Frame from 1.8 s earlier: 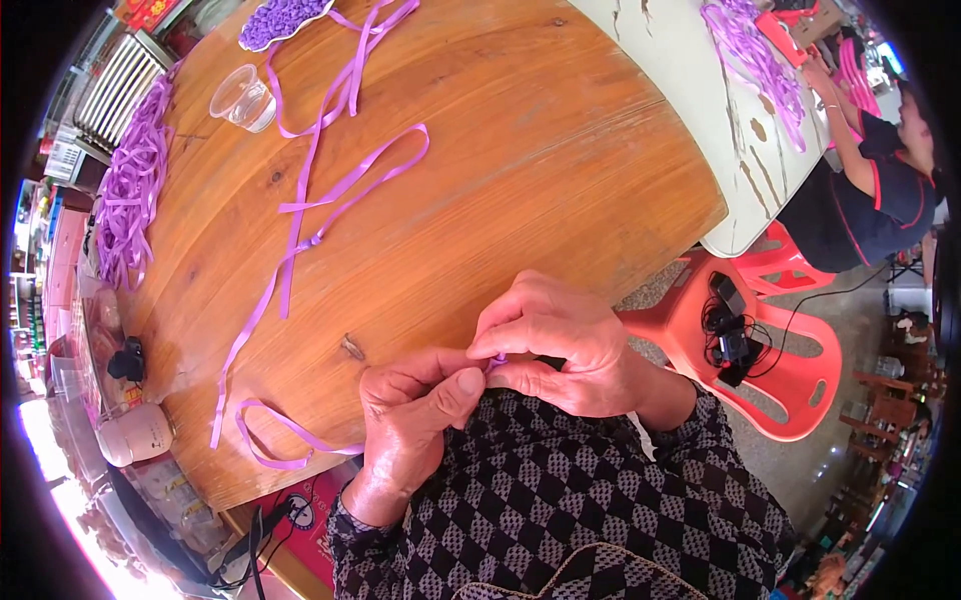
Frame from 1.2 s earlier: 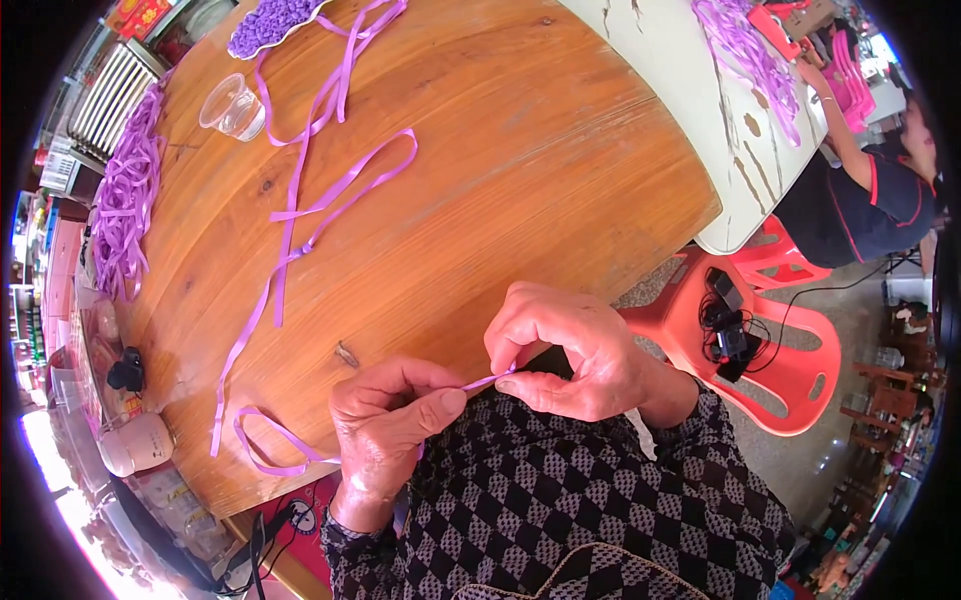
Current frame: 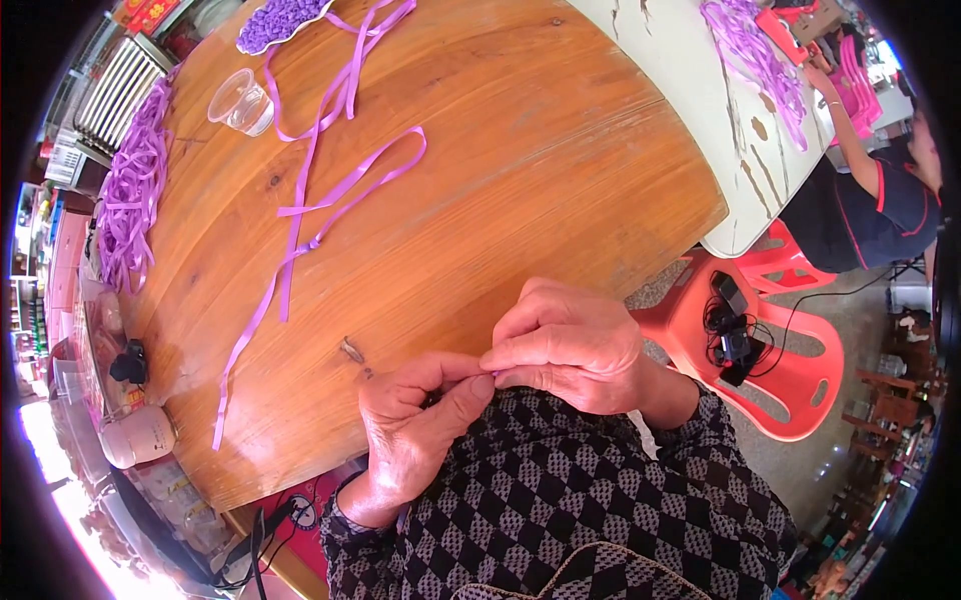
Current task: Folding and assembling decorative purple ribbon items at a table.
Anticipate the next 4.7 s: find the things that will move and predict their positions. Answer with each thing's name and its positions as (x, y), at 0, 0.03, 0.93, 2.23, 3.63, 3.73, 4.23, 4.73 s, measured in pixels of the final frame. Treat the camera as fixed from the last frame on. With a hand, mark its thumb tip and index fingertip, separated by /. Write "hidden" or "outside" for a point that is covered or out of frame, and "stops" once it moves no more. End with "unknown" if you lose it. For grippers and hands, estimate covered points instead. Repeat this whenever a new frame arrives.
purple ribbon with clasp ends: (493, 374) (493, 373) (499, 368) (500, 362) (505, 401) (505, 404) (498, 395) (495, 389)
left hand: (486, 381)/(486, 371) (486, 382)/(485, 371) (486, 379)/(481, 364) (486, 370)/(495, 368) (484, 389)/(485, 394) (490, 395)/(485, 396) (489, 391)/(483, 378) (472, 390)/(479, 372)
right hand: (499, 390)/(491, 356) (499, 388)/(491, 356) (515, 372)/(521, 356) (518, 358)/(520, 354) (518, 391)/(519, 388) (513, 392)/(515, 389) (510, 385)/(511, 382) (505, 383)/(509, 377)

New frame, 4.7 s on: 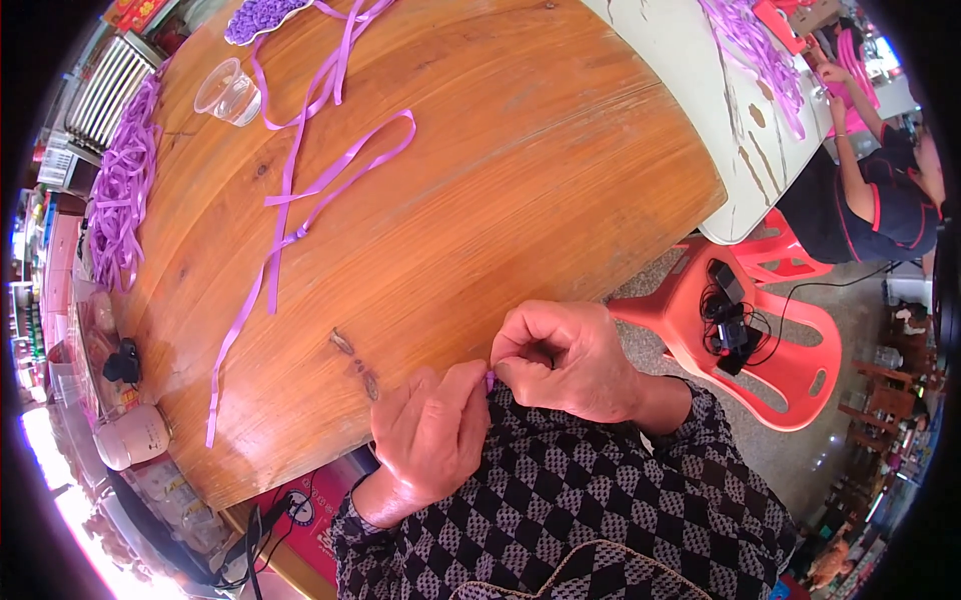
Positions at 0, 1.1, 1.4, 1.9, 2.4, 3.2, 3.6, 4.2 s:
purple ribbon with clasp ends: (490, 379) (498, 373) (501, 375) (514, 382) (501, 391) (511, 384) (508, 400) (510, 382)
left hand: (466, 380)/(473, 362) (480, 372)/(486, 365) (485, 381)/(491, 373) (493, 385)/(493, 378) (487, 397)/(482, 387) (496, 384)/(494, 378) stops
right hand: (500, 373)/(504, 367) (493, 394)/(484, 355) (500, 388)/(499, 361) (507, 392)/(514, 375) (518, 392)/(526, 378) (508, 397)/(510, 374) (517, 397)/(526, 384) (523, 378)/(522, 366)

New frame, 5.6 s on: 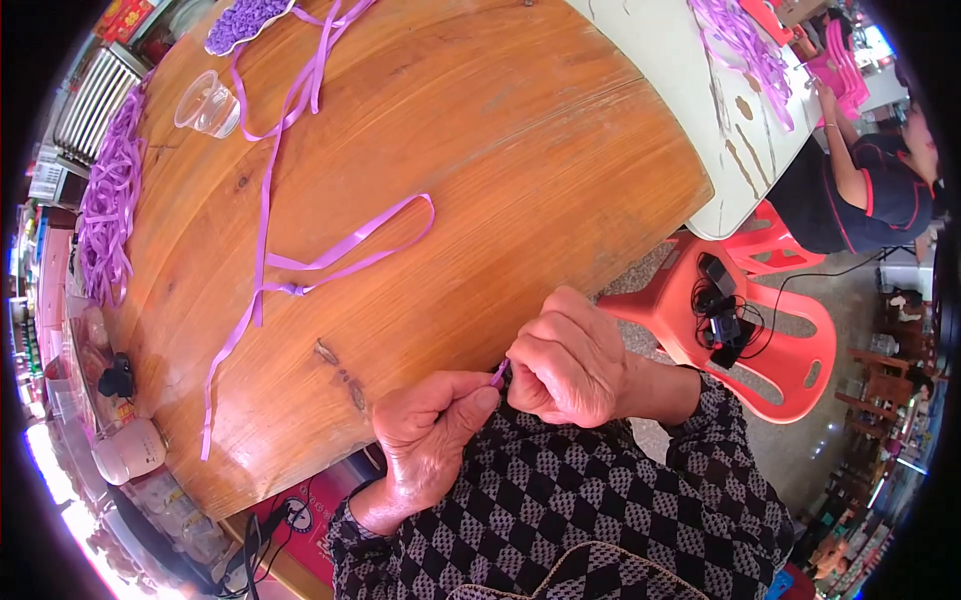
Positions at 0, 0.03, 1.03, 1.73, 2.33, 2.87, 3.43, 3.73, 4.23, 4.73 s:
purple ribbon with clasp ends: (499, 374) (500, 372) (498, 378) (492, 369) (490, 385) (514, 371) (522, 383) (520, 386) (514, 386) (469, 365)
looped purple ribbon with bead: (353, 268) (353, 268) (353, 268) (353, 268) (353, 268) (353, 268) (349, 195) (403, 82) (393, 59) (347, 86)
long purple ribbon: (279, 133) (279, 133) (279, 133) (279, 133) (279, 133) (279, 133) (296, 69) (347, 36) (363, 46) (312, 67)
left hand: (494, 393)/(492, 379) (492, 393)/(490, 381) (494, 387)/(489, 382) (473, 378)/(479, 376) (477, 392)/(475, 387) (499, 390)/(503, 382) (499, 398)/(503, 389) (500, 405)/(502, 395) (490, 405)/(495, 397) (462, 381)/(462, 377)
right hand: (521, 345)/(528, 348) (523, 346)/(532, 349) (518, 368)/(514, 363) (507, 379)/(498, 343) (508, 392)/(512, 382) (318, 306)/(274, 276) (313, 148)/(303, 148) (374, 22)/(364, 14) outside (512, 343)/(493, 325)

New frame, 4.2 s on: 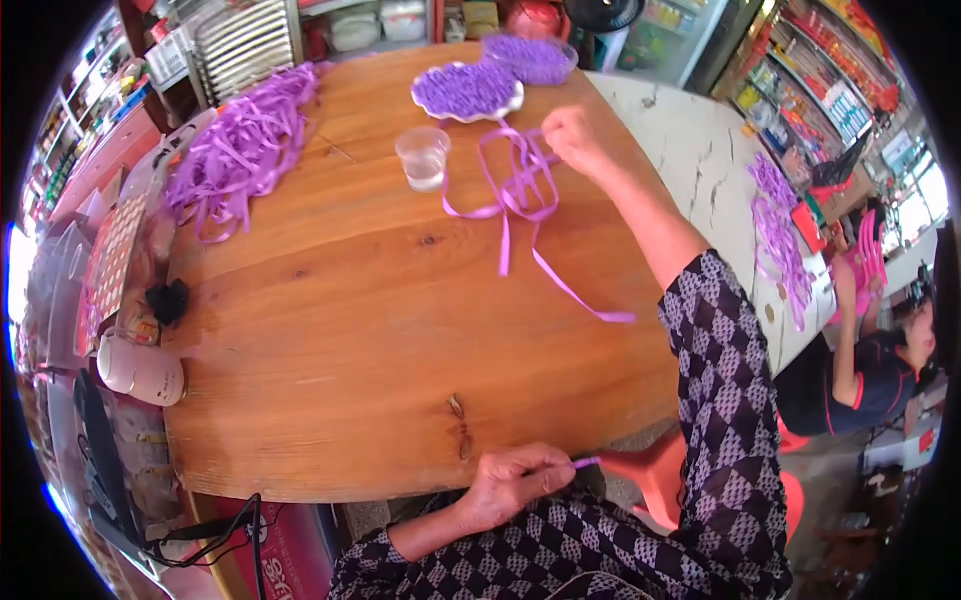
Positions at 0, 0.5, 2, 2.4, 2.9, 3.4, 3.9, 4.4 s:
purple ribbon with clasp ends: (583, 463) (560, 442) (573, 464) (572, 466) (573, 460) (620, 436) (571, 475) (587, 452)
looped purple ribbon with bead: (538, 202) (521, 216) stops
long purple ribbon: (518, 180) (499, 186) stops
left hand: (563, 475)/(565, 470) (554, 451)/(551, 450) (559, 468)/(554, 465) (559, 480)/(552, 478) (561, 467)/(557, 466) (556, 494)/(550, 484) (565, 474)/(569, 485) (537, 471)/(533, 488)
right hand: (535, 133)/(533, 135) (604, 428)/(594, 415) (595, 462)/(599, 467) (598, 454)/(596, 462) (601, 454)/(595, 448) (690, 384)/(687, 380) (572, 494)/(570, 458) (633, 435)/(638, 422)

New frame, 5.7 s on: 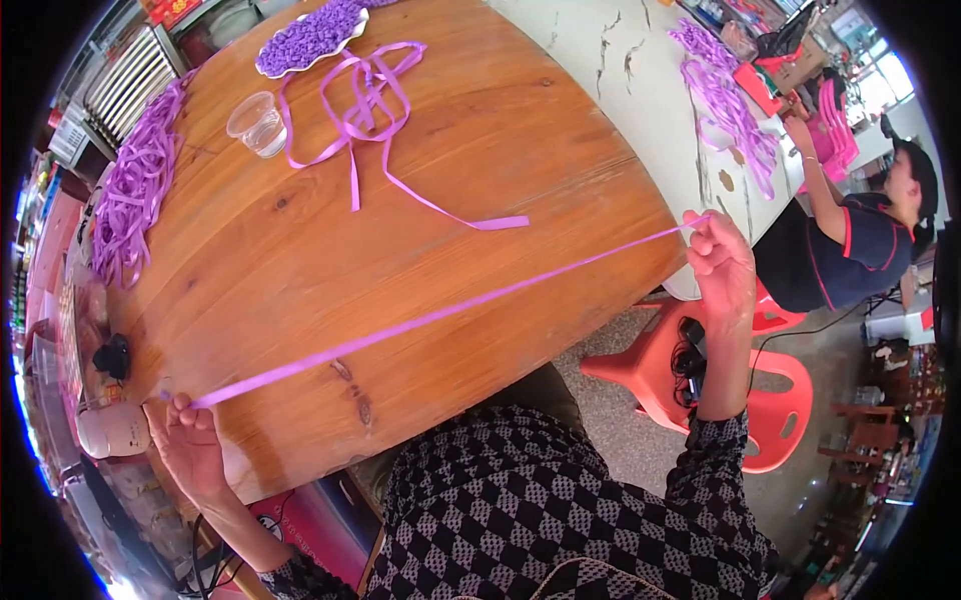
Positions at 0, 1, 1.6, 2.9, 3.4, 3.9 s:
purple ribbon with clasp ends: (435, 315) (406, 347) (365, 343) (371, 351) stops
left hand: (161, 412)/(166, 391) (172, 416)/(174, 403) (381, 395)/(379, 381) (434, 409)/(419, 393) (440, 419)/(421, 404) (436, 420)/(419, 403)
right hand: (714, 222)/(705, 217) (599, 270)/(590, 246) (455, 374)/(448, 360) (444, 400)/(450, 395) (446, 409)/(450, 406) (461, 387)/(459, 381)

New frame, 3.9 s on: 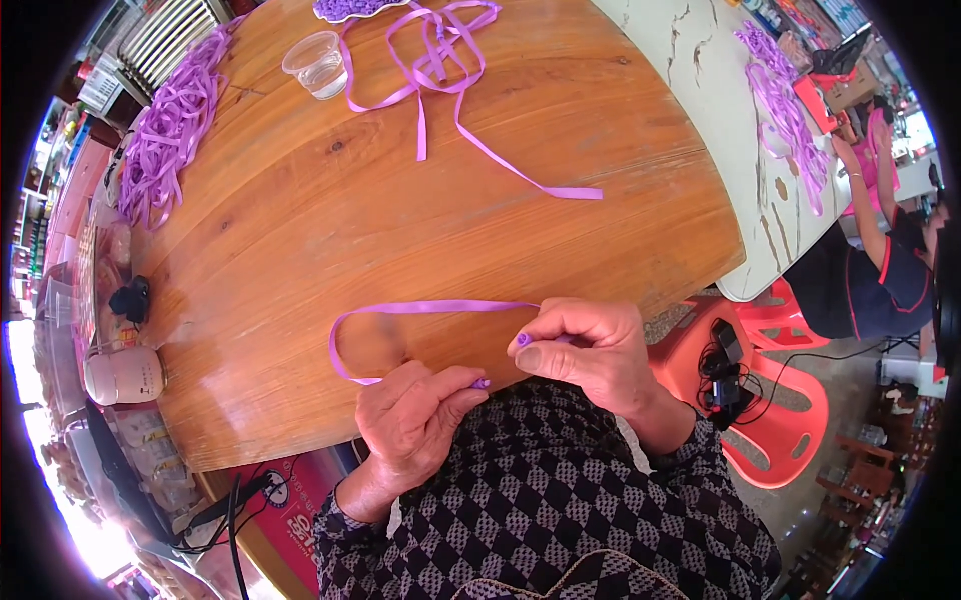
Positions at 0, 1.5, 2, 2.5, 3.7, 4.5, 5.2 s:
left hand: (486, 392)/(471, 372) (484, 375)/(473, 355) (482, 365)/(471, 352) (487, 366)/(468, 357) (479, 367)/(469, 355) (491, 363)/(477, 356) (488, 354)/(492, 342)
right hand: (519, 359)/(517, 352) (508, 359)/(507, 346) (504, 361)/(508, 347) (495, 366)/(504, 352) (498, 367)/(506, 355) (497, 367)/(508, 356) (507, 356)/(518, 339)

